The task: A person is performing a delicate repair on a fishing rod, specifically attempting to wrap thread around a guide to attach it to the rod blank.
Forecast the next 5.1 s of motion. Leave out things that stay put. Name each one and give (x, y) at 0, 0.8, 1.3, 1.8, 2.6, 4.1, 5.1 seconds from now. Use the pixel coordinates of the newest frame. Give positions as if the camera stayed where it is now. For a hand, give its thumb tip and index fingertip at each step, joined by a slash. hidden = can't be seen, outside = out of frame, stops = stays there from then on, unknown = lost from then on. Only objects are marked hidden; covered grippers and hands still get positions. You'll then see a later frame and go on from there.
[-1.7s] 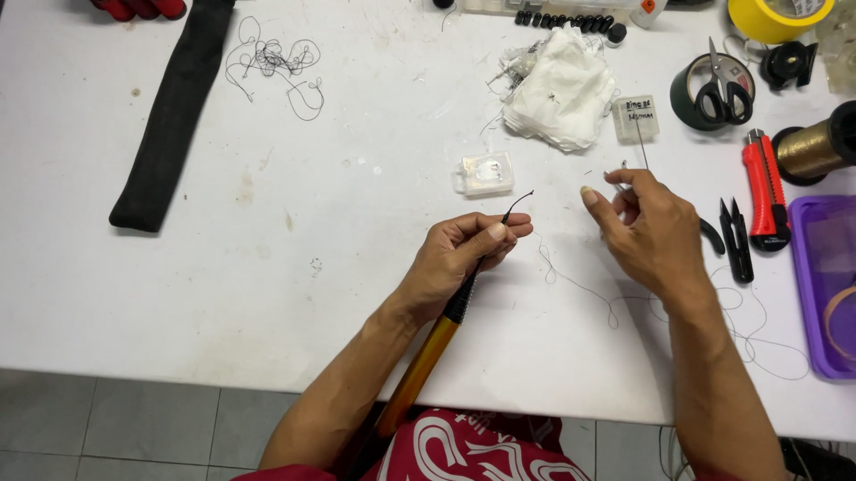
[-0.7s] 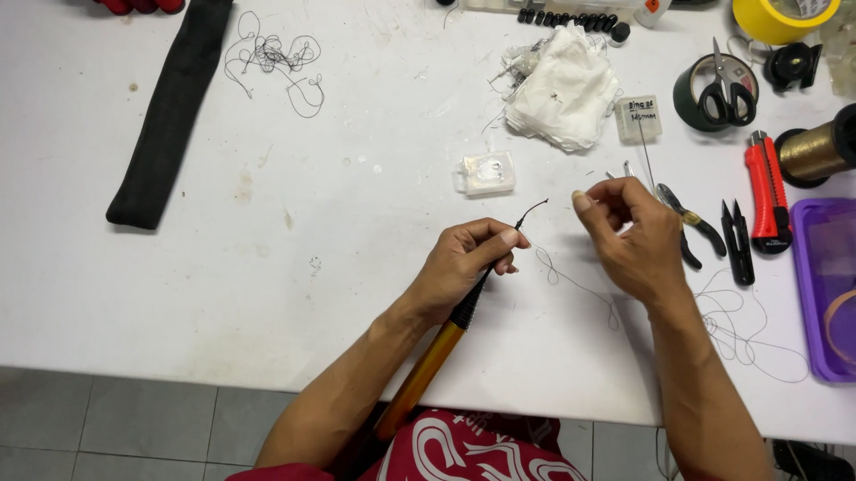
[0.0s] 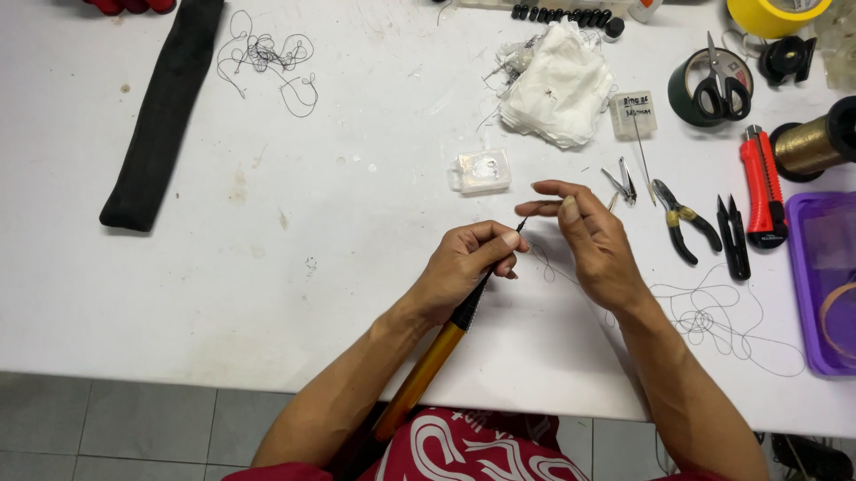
gold nail clipper: (610, 207) (603, 207) (599, 206) (567, 225) (535, 237) (531, 239) (577, 205)
long thin black thread: (698, 321) (715, 323) (724, 323) (700, 321) stops
left hand: (517, 235)/(529, 245) (504, 233)/(504, 223) (509, 237)/(511, 230) (512, 242)/(514, 237) (516, 245)/(521, 239) stops
right hand: (565, 201)/(534, 186) (558, 222)/(553, 211) (591, 206)/(606, 214) (560, 217)/(557, 233) (528, 257)/(557, 231) (529, 260)/(555, 240) (562, 204)/(582, 174)

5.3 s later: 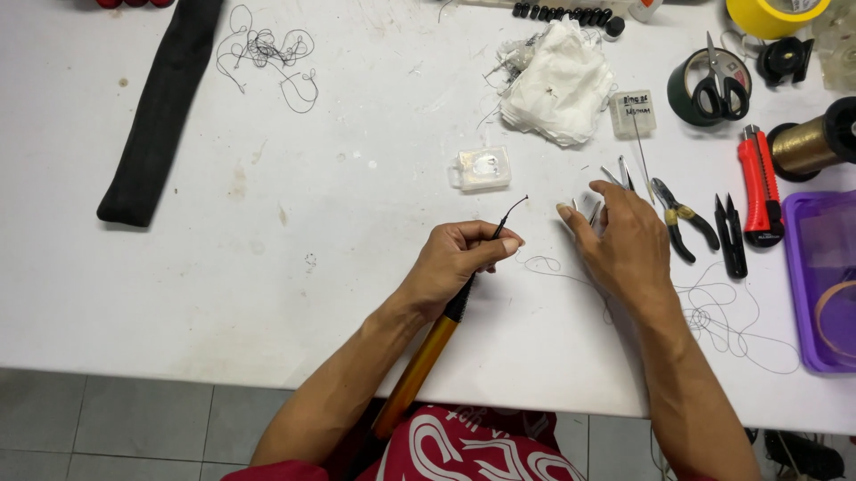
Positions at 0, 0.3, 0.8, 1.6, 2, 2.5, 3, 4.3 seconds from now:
black and gold fishing rod: (449, 318) (449, 315) (449, 316) (455, 318) (456, 318) (457, 318) (444, 336) (443, 339)
left hand: (519, 244)/(521, 238) (514, 240)/(515, 235) (502, 240)/(507, 231) (511, 241)/(511, 235) (511, 242)/(513, 237) (511, 240)/(515, 237) (495, 220)/(491, 220) (501, 249)/(499, 255)
right hand: (566, 208)/(595, 185) (543, 227)/(504, 221) (532, 236)/(534, 234) (522, 221)/(519, 221) (514, 216)/(505, 218) (507, 221)/(497, 222) (516, 210)/(511, 211) (522, 207)/(514, 207)

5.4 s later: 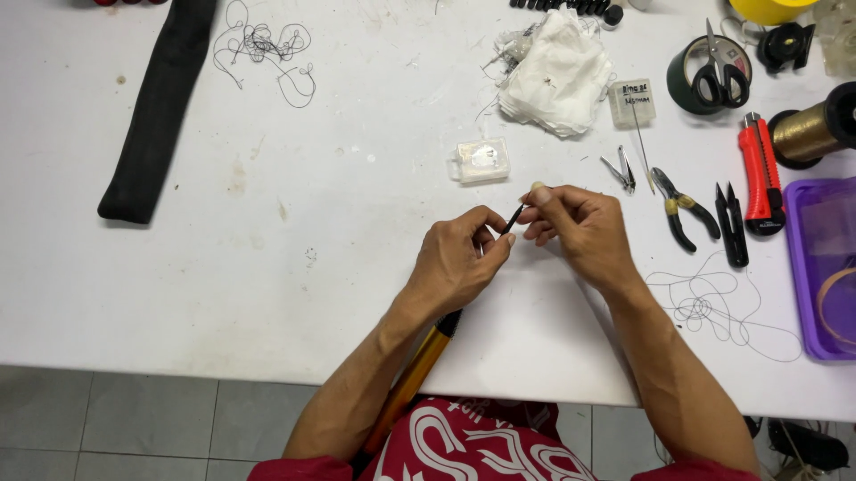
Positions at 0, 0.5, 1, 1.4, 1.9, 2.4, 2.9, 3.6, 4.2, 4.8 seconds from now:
long thin black thread: (695, 310) (662, 291) (695, 308) (711, 310) (714, 309) (710, 310) (707, 307) (704, 307) (700, 302) (696, 307)
left hand: (507, 239)/(504, 236) (502, 229)/(506, 241) (498, 228)/(501, 230) (498, 229)/(499, 232) (499, 231)/(501, 233) (498, 230)/(499, 233) (510, 228)/(511, 229) (521, 237)/(524, 242) (510, 223)/(514, 232) (515, 225)/(514, 229)
right hand: (535, 188)/(525, 202) (658, 152)/(651, 160) (544, 220)/(547, 209) (571, 214)/(595, 204) (569, 221)/(573, 214) (564, 214)/(569, 219) (551, 230)/(548, 233) (542, 227)/(537, 226) (699, 238)/(688, 245) (541, 224)/(518, 204)

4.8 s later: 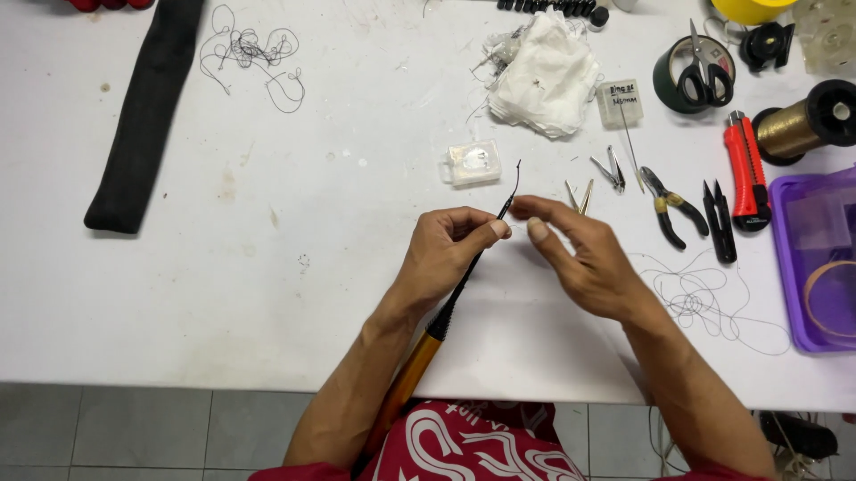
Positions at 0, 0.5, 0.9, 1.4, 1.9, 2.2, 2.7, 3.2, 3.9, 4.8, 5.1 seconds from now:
left hand: (509, 225)/(508, 228) (507, 230)/(504, 227) (511, 234)/(510, 223) (512, 233)/(502, 197) (518, 235)/(518, 202) (518, 233)/(522, 203) (507, 230)/(512, 205) (508, 230)/(518, 210) (515, 219)/(515, 216) (504, 215)/(511, 229) (504, 215)/(509, 228)
right hand: (534, 223)/(511, 204) (546, 217)/(543, 219) (548, 208)/(545, 209) (531, 218)/(529, 223) (535, 219)/(532, 224) (536, 220)/(533, 225) (542, 228)/(528, 198) (531, 213)/(520, 203) (523, 214)/(520, 209) (531, 228)/(528, 235) (532, 227)/(527, 232)

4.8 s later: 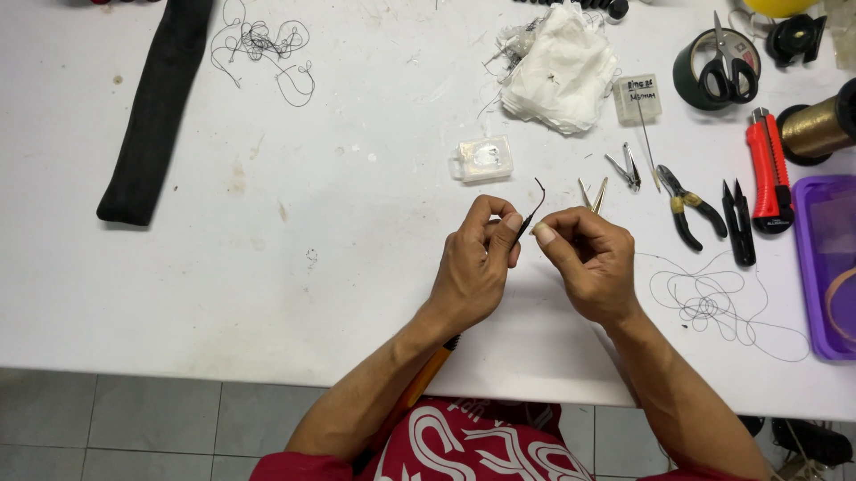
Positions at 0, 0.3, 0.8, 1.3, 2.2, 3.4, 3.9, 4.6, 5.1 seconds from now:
left hand: (513, 215)/(520, 229) (513, 215)/(517, 229) (518, 222)/(522, 232) (518, 221)/(523, 230) (519, 223)/(523, 232) (519, 224)/(524, 232) (519, 223)/(525, 231) (531, 244)/(531, 219) (531, 236)/(534, 217)

